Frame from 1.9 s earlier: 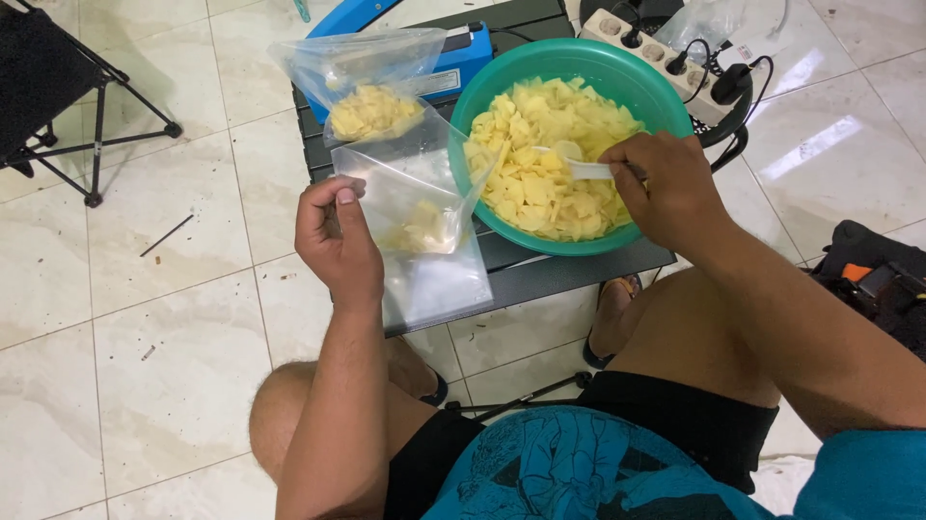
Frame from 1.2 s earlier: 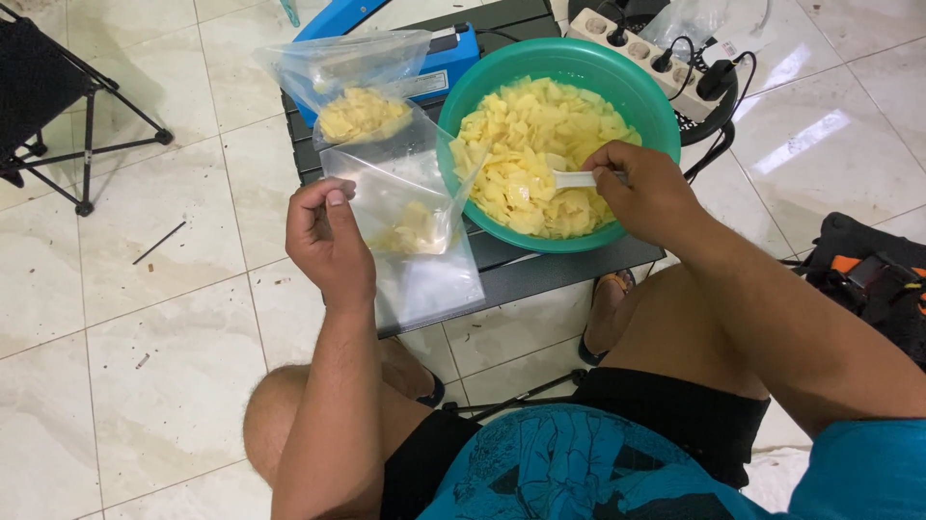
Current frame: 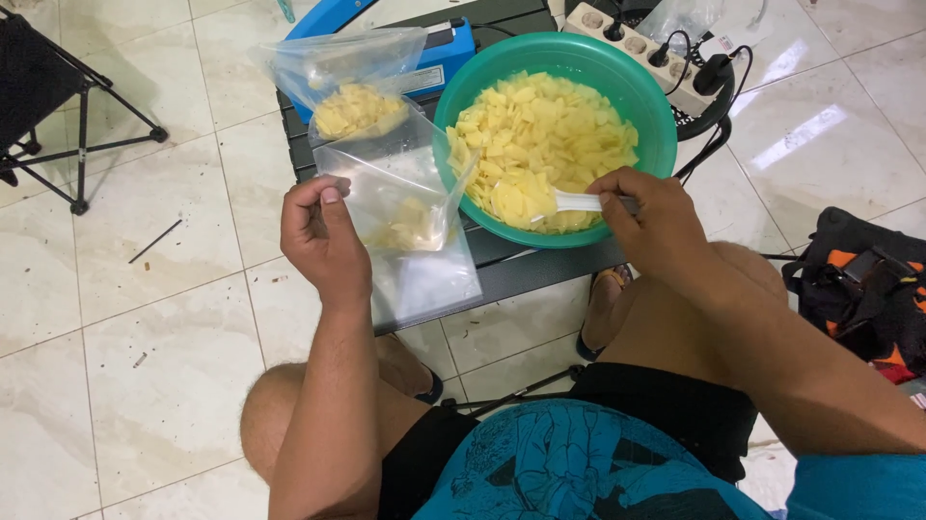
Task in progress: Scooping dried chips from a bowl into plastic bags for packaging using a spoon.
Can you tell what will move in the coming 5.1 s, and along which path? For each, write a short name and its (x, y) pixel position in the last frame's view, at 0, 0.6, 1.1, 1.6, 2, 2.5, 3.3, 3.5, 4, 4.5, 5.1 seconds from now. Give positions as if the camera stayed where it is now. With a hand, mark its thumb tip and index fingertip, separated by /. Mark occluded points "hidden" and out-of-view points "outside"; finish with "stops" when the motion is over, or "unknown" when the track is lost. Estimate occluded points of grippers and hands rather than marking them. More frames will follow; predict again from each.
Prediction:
white plastic spoon: (561, 201) (562, 212) (561, 213) (561, 212) (561, 211) (561, 211) (589, 99) (554, 78) (455, 135) (418, 158) (616, 115)
right hand: (606, 194)/(592, 193) (602, 211)/(593, 211) (602, 210)/(592, 211) (600, 208)/(592, 210) (602, 211)/(594, 212) (602, 210)/(592, 209) (653, 82)/(634, 94) (621, 50)/(599, 65) (500, 111)/(491, 118) (486, 143)/(469, 150) (676, 97)/(670, 103)

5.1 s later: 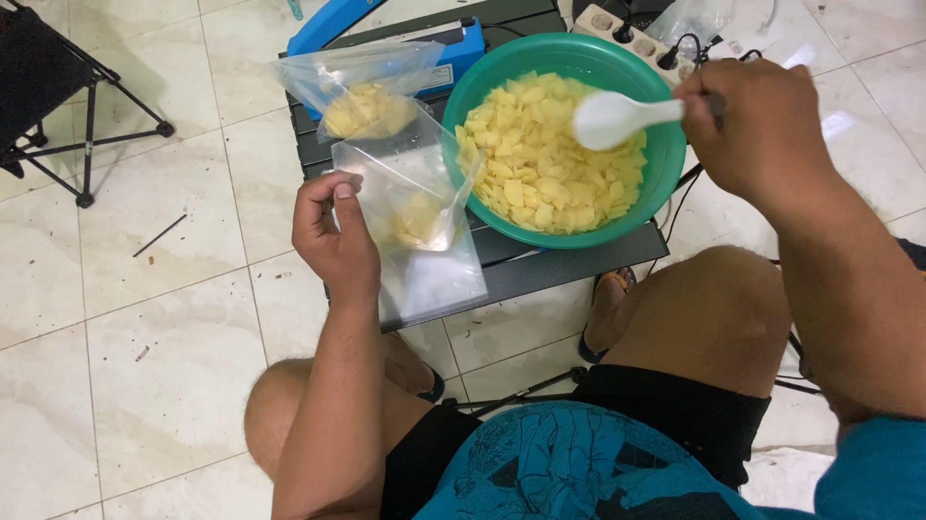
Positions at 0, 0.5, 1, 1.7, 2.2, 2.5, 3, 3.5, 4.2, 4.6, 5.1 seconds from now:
white plastic spoon: (628, 116) (622, 175) (544, 137) (530, 139) (526, 128) (554, 94) (546, 194) (571, 201) (657, 144) (601, 163) (596, 155)
right hand: (689, 99)/(682, 104) (646, 169)/(635, 166) (593, 131)/(584, 135) (578, 122)/(567, 128) (571, 114)/(568, 122) (604, 80)/(599, 89) (600, 188)/(594, 183) (632, 188)/(621, 188) (704, 123)/(697, 137) (622, 153)/(614, 155) (627, 148)/(611, 150)

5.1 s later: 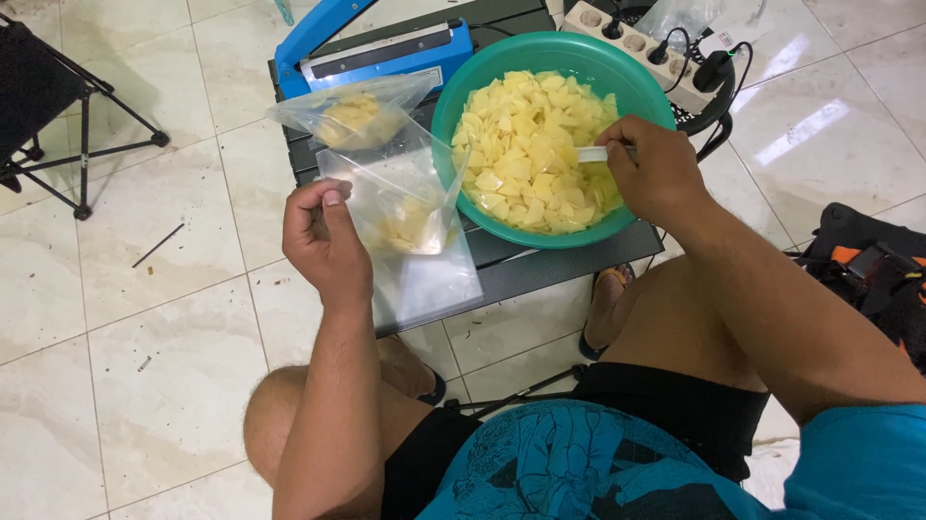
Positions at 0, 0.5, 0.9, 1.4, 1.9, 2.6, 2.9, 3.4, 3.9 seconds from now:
white plastic spoon: (586, 153) (580, 150) (578, 143) (571, 169) (562, 202) stops
right hand: (617, 145)/(601, 147) (619, 139)/(604, 140) (625, 132)/(608, 134) (617, 158)/(600, 160) (594, 191)/(585, 191) (594, 202)/(585, 203) (592, 199)/(584, 201) (592, 195)/(582, 197) (594, 187)/(583, 192)

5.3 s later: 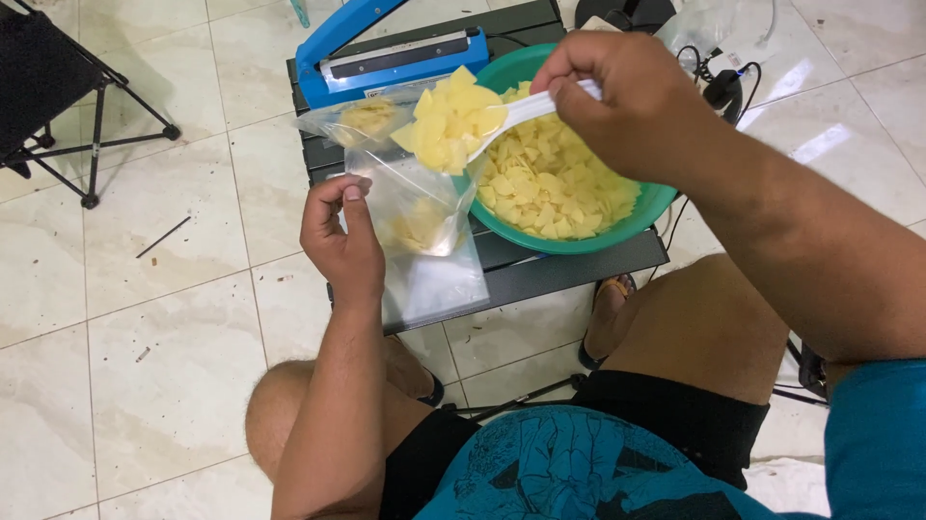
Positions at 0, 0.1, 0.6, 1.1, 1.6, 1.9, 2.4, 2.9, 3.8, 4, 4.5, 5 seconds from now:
white plastic spoon: (503, 117) (496, 123) (443, 150) (479, 129) (657, 137) (606, 168) (555, 169) (552, 182) (537, 171) (540, 164) (559, 155) (558, 190)
right hand: (554, 82)/(540, 103) (542, 93)/(528, 105) (507, 121)/(489, 130) (560, 100)/(539, 120) (704, 125)/(702, 130) (645, 156)/(636, 157) (595, 156)/(584, 155) (589, 166)/(581, 169) (578, 160)/(565, 163) (581, 154)/(568, 156) (609, 140)/(592, 141) (600, 170)/(584, 174)

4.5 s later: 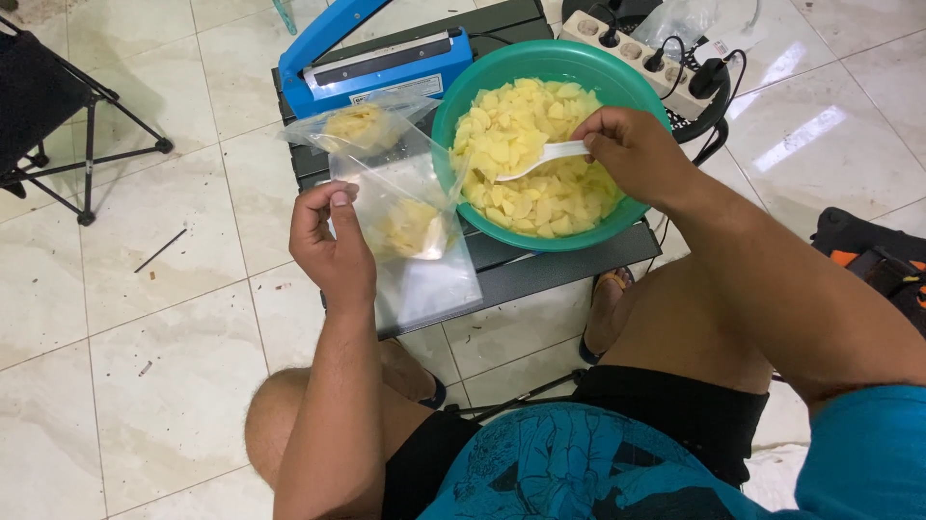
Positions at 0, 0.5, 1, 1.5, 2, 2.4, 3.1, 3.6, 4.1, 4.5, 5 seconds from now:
white plastic spoon: (544, 153) (544, 188) (543, 189) (544, 192) (541, 201) (541, 201) (553, 153) (521, 93) (439, 154) (481, 135) (521, 181)
right hand: (592, 136)/(576, 137) (585, 167)/(569, 171) (582, 166)/(567, 169) (583, 172)/(571, 175) (582, 191)/(572, 193) (586, 194)/(575, 196) (607, 146)/(592, 145) (592, 61)/(573, 81) (508, 107)/(496, 136) (554, 112)/(539, 115) (580, 175)/(563, 171)

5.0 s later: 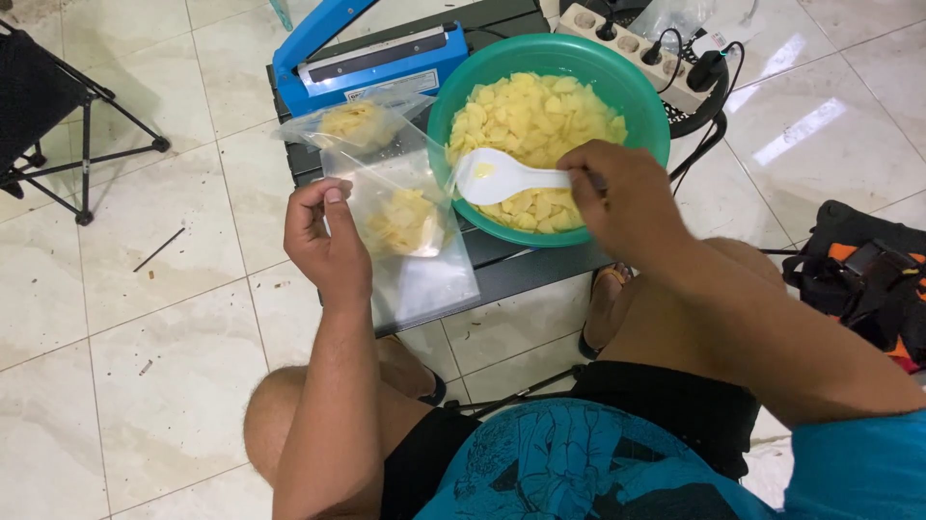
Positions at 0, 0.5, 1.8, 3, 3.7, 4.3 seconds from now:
white plastic spoon: (518, 176) (545, 164) (527, 160) (595, 128) (547, 151) (544, 149)
right hand: (578, 169)/(560, 166) (596, 162)/(585, 159) (581, 148)/(567, 147) (627, 106)/(618, 123) (583, 141)/(568, 144) (592, 135)/(575, 138)

